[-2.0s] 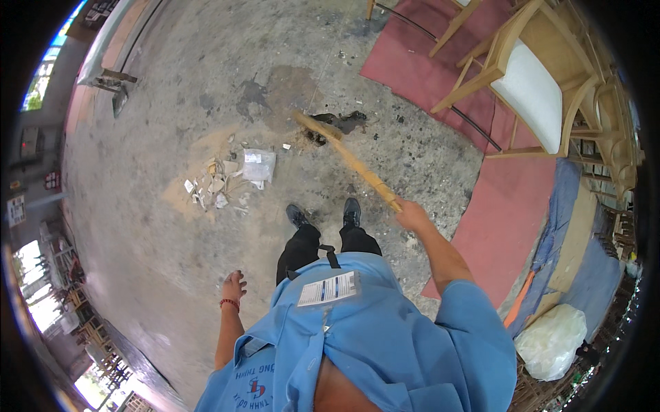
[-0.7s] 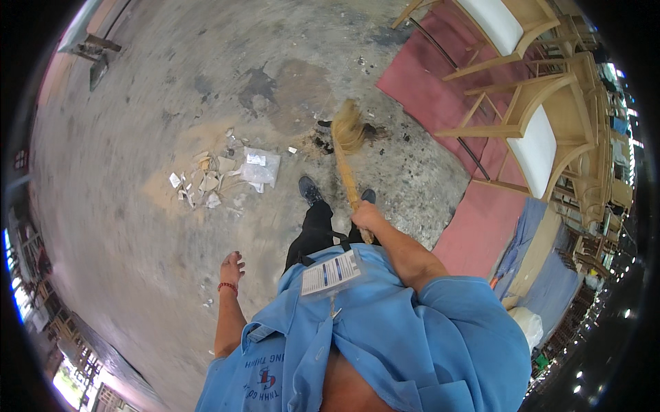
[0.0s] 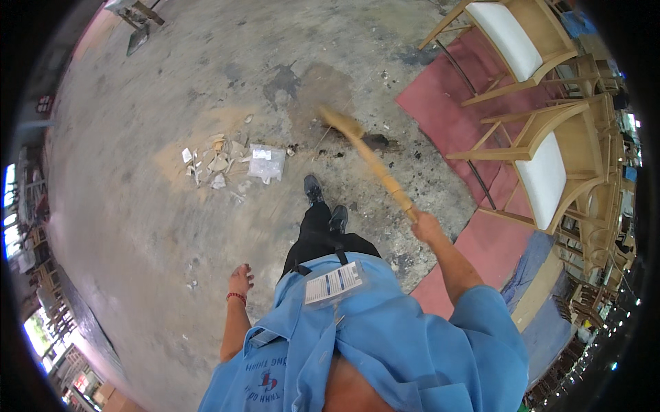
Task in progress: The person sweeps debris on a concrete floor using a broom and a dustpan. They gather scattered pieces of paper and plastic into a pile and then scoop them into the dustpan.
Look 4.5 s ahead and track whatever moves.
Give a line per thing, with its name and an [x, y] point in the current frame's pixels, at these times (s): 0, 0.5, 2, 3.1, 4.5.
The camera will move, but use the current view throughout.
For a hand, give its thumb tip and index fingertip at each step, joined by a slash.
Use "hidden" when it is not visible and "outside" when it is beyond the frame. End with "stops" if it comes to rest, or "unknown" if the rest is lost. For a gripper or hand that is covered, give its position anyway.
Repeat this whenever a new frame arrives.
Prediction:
straw broom with yellow handle: [369, 160] [346, 175] [383, 180] [365, 198] [246, 243]
left hand: [243, 264]/[247, 265] [235, 298]/[238, 298] [232, 292]/[234, 291] [235, 289]/[239, 288] [203, 315]/[209, 313]
right hand: [413, 225]/[411, 209] [393, 228]/[389, 213] [416, 244]/[416, 227] [388, 262]/[390, 245] [253, 276]/[254, 271]

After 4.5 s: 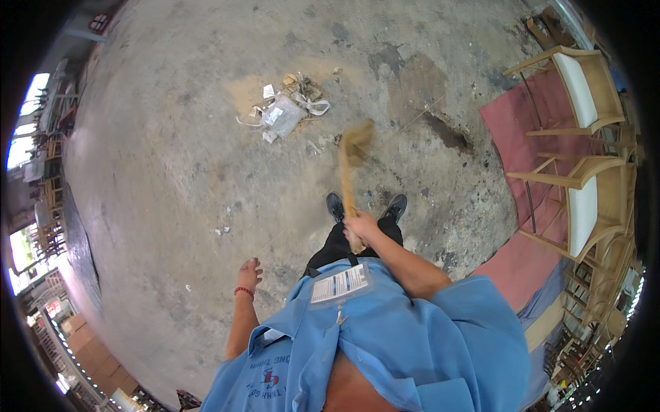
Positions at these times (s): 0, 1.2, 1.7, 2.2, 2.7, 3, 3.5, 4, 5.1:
straw broom with yellow handle: [348, 183] [456, 159] [470, 133] [368, 85] [352, 41] [321, 33] [289, 28] [232, 13] [221, 56]
pile of paper and cardboard scraps: [294, 93] [294, 93] [294, 93] [294, 93] [294, 93] [274, 91] stops
left hand: [253, 259]/[257, 259] [323, 205]/[319, 209] [324, 213]/[323, 216] [306, 206]/[309, 211] [309, 176]/[313, 183] [342, 160]/[347, 170] [365, 113]/[373, 122] [312, 64]/[320, 69] outside
right hand: [344, 222]/[345, 217] [458, 211]/[458, 204] [477, 191]/[477, 179] [400, 119]/[394, 116] [385, 63]/[382, 62] [384, 30]/[375, 34] [327, 13]/[320, 18] outside [234, 30]/[233, 37]

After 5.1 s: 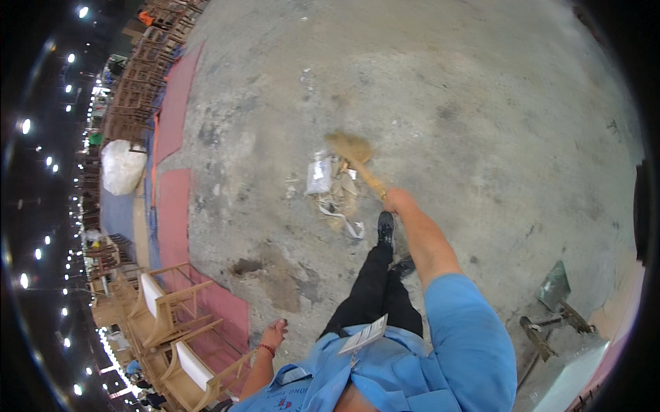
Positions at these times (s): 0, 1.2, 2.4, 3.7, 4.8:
straw broom with yellow handle: [364, 171] [497, 344] hidden [487, 272] [369, 97]
green metal dustpan: [554, 286] [554, 286] [552, 286] [562, 279] [392, 277]
left hand: [283, 321]/[286, 322] [557, 259]/[557, 255] [575, 316]/[577, 316] [592, 274]/[592, 271] [431, 307]/[432, 306]
right hand: [388, 207]/[389, 200] [443, 372]/[445, 370] [519, 311]/[504, 309] [543, 203]/[522, 204] [422, 72]/[403, 67]

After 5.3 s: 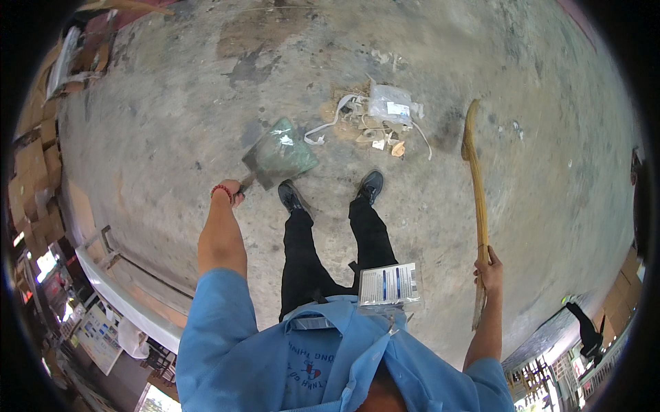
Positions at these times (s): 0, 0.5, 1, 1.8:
straw broom with yellow handle: [480, 201] [424, 160] [390, 164] [405, 166]
green metal dustpan: [278, 154] [348, 109] [349, 115] [324, 138]
clear plastic bag with white label: [390, 104] [378, 102] [348, 109] [321, 135]
pile of paper and cardboard scraps: [376, 132] [386, 139] [385, 137] [354, 138]
long white plastic strip: [328, 123] [344, 115] hidden hidden
left hand: [240, 187]/[240, 192] [316, 135]/[316, 139] [325, 139]/[323, 143] [288, 191]/[287, 200]
right hand: [478, 264]/[488, 247] [440, 217]/[444, 199] [403, 229]/[410, 209] [439, 258]/[446, 227]

